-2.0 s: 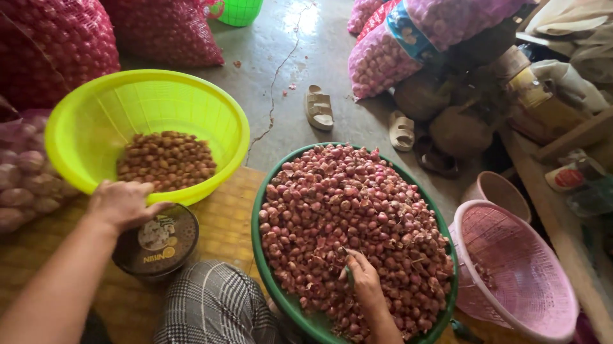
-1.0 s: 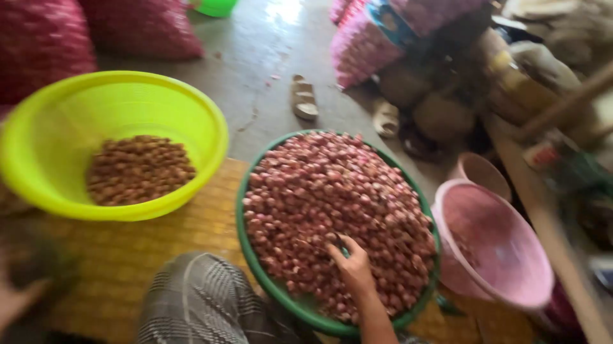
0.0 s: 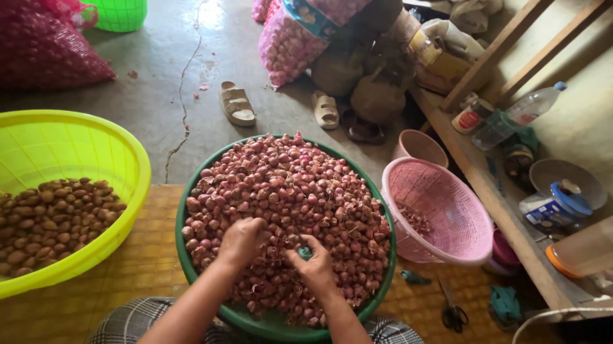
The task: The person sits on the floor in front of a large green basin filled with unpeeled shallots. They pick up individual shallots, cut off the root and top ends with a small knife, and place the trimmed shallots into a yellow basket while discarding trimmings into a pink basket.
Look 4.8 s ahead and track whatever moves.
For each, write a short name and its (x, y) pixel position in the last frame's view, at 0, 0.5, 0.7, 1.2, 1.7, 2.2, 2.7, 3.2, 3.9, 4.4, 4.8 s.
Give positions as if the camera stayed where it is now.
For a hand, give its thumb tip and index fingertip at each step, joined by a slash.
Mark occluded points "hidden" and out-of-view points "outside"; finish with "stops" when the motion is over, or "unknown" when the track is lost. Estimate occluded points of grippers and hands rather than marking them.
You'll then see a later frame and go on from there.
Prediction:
small knife with teal handle: (304, 251) (303, 249) (301, 259) (302, 251) (312, 247) (314, 246) (303, 256) (295, 256) (299, 265) (298, 262) (294, 260)
left hand: (270, 234)/(267, 229) (277, 254)/(279, 252) (280, 258)/(281, 259) (289, 259)/(283, 250) (270, 248)/(274, 242) (274, 232)/(270, 225) (282, 247)/(285, 243) (281, 248)/(281, 245) (278, 247)/(282, 242) (280, 253)/(280, 246) (278, 252)/(275, 248)
right hand: (288, 252)/(290, 244) (292, 250)/(290, 245) (286, 256)/(286, 257) (287, 250)/(287, 250) (298, 244)/(300, 246) (299, 243)/(299, 237) (306, 244)/(294, 233) (291, 254)/(287, 244) (301, 255)/(292, 243) (298, 254)/(290, 244) (293, 260)/(287, 246)

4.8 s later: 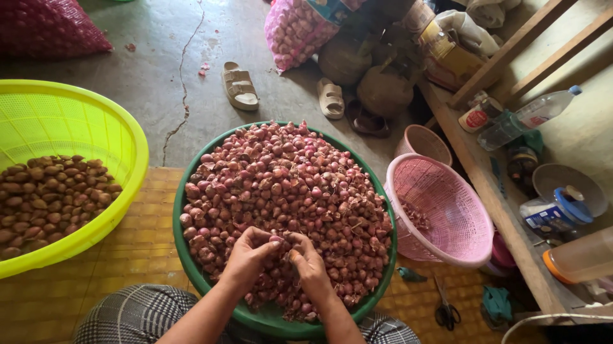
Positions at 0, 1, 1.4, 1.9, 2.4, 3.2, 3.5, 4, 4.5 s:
small knife with teal handle: (292, 252) (313, 244) (309, 241) (302, 255) (310, 259) (297, 252) (290, 250) (291, 250) (309, 251)
small red shallot: hidden (282, 223) (288, 241) hidden hidden hidden hidden hidden hidden
small red shallot: hidden hidden hidden hidden hidden (279, 239) (279, 242) (287, 249) hidden
left hand: (276, 243)/(273, 238) (284, 225)/(280, 221) (283, 243)/(281, 242) (242, 220)/(237, 218) (243, 226)/(247, 223) (275, 240)/(275, 238) (277, 242)/(277, 238) (285, 252)/(284, 248) (247, 235)/(248, 231)
right hand: (291, 252)/(286, 237) (313, 242)/(308, 233) (298, 240)/(295, 230) (305, 243)/(297, 238) (311, 243)/(303, 235) (299, 243)/(294, 229) (288, 253)/(285, 238) (292, 248)/(286, 242) (296, 249)/(300, 233)

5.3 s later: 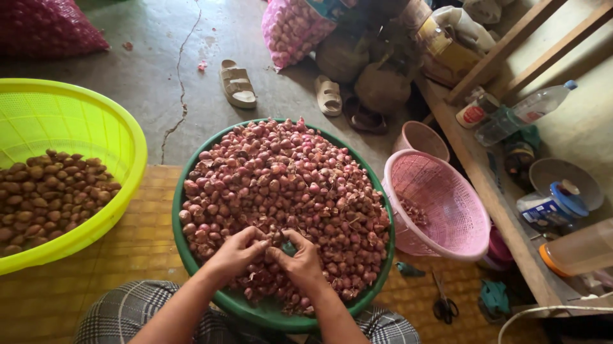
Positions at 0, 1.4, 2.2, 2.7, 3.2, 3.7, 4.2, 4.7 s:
small knife with teal handle: (287, 247) (284, 247) (299, 252) (290, 254) (286, 239) (299, 241) (312, 236) (314, 243)
left hand: (267, 242)/(267, 241) (273, 245)/(274, 241) (208, 180)/(213, 168) (219, 188)/(223, 182) (263, 237)/(268, 232) (273, 244)/(275, 234) (255, 236)/(259, 227) (266, 243)/(271, 235)
right hand: (270, 251)/(272, 243) (285, 249)/(281, 241) (301, 241)/(296, 229) (292, 240)/(284, 233) (270, 242)/(272, 235) (288, 239)/(284, 226) (301, 235)/(299, 228) (301, 242)/(302, 237)

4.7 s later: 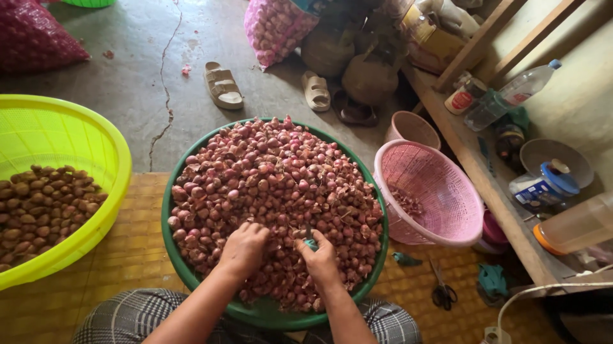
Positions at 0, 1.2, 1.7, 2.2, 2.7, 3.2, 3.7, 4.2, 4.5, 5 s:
small knife with teal handle: (309, 240) (289, 250) (289, 251) (291, 254) (298, 242) (293, 253) (294, 251) (318, 236) stops
small red shallot: hidden (276, 240) (276, 242) (277, 249) (261, 249) hidden hidden hidden hidden hidden
left hand: (261, 243)/(266, 235) (271, 242)/(271, 237) (273, 244)/(270, 242) (273, 245)/(271, 249) (259, 242)/(268, 226) (259, 232)/(263, 227) (259, 234)/(265, 227) (242, 231)/(250, 226) (183, 185)/(160, 175) (271, 216)/(275, 211)
right hand: (296, 239)/(296, 235) (290, 245)/(283, 237) (282, 250)/(280, 242) (275, 256)/(278, 248) (282, 242)/(284, 239) (274, 255)/(284, 222) (279, 254)/(284, 231) (305, 236)/(309, 228) stops

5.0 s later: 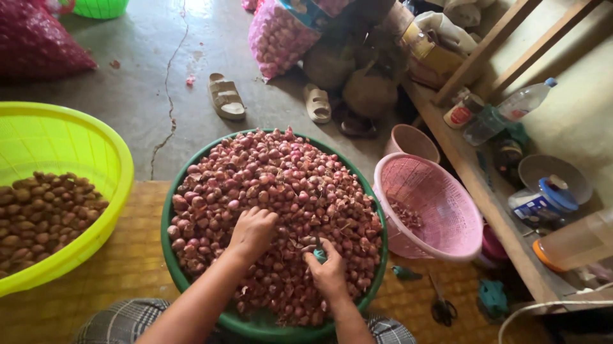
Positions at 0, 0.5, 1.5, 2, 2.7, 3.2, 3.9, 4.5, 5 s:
small knife with teal handle: (319, 251) (300, 247) (290, 253) (290, 260) (292, 255) (292, 232) (301, 230) (286, 238) (283, 239)
small red shallot: hidden (282, 245) (280, 247) (279, 252) (273, 256) hidden hidden hidden hidden
left hand: (270, 227)/(274, 221) (277, 249)/(276, 243) (276, 252)/(274, 247) (274, 250)/(275, 250) (269, 252)/(274, 254) (267, 232)/(268, 224) (274, 234)/(275, 219) (272, 232)/(270, 224) (278, 242)/(276, 234)
right hand: (305, 252)/(305, 241) (286, 245)/(282, 240) (288, 253)/(283, 249) (274, 259)/(274, 253) (279, 252)/(278, 251) (280, 232)/(286, 226) (288, 227)/(284, 225) (285, 238)/(281, 226) (284, 237)/(279, 237)

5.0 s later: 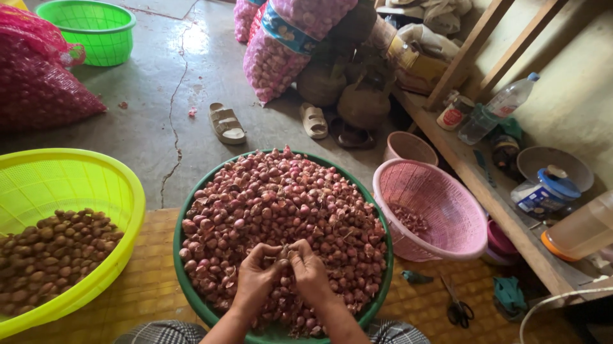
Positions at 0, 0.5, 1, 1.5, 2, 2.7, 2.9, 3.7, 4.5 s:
small knife with teal handle: (290, 254) (300, 263) (299, 264) (301, 272) (313, 259) (293, 281) (297, 286) (290, 275) (295, 272)
small red shallot: hidden hidden hidden hidden (286, 284) (286, 283) (278, 274) (276, 269) (276, 268)
left hand: (285, 258)/(283, 249) (274, 253)/(274, 255) (283, 275)/(277, 252) (273, 264)/(282, 270) (279, 278)/(287, 279) (282, 281)/(287, 280) (270, 271)/(277, 272) (269, 273)/(267, 265) (273, 275)/(268, 263)
right hand: (291, 252)/(286, 252) (283, 260)/(284, 261) (283, 265)/(284, 262) (283, 279)/(286, 253) (298, 256)/(298, 250) (292, 271)/(284, 267) (299, 278)/(287, 268) (292, 280)/(285, 262) (293, 271)/(286, 263)

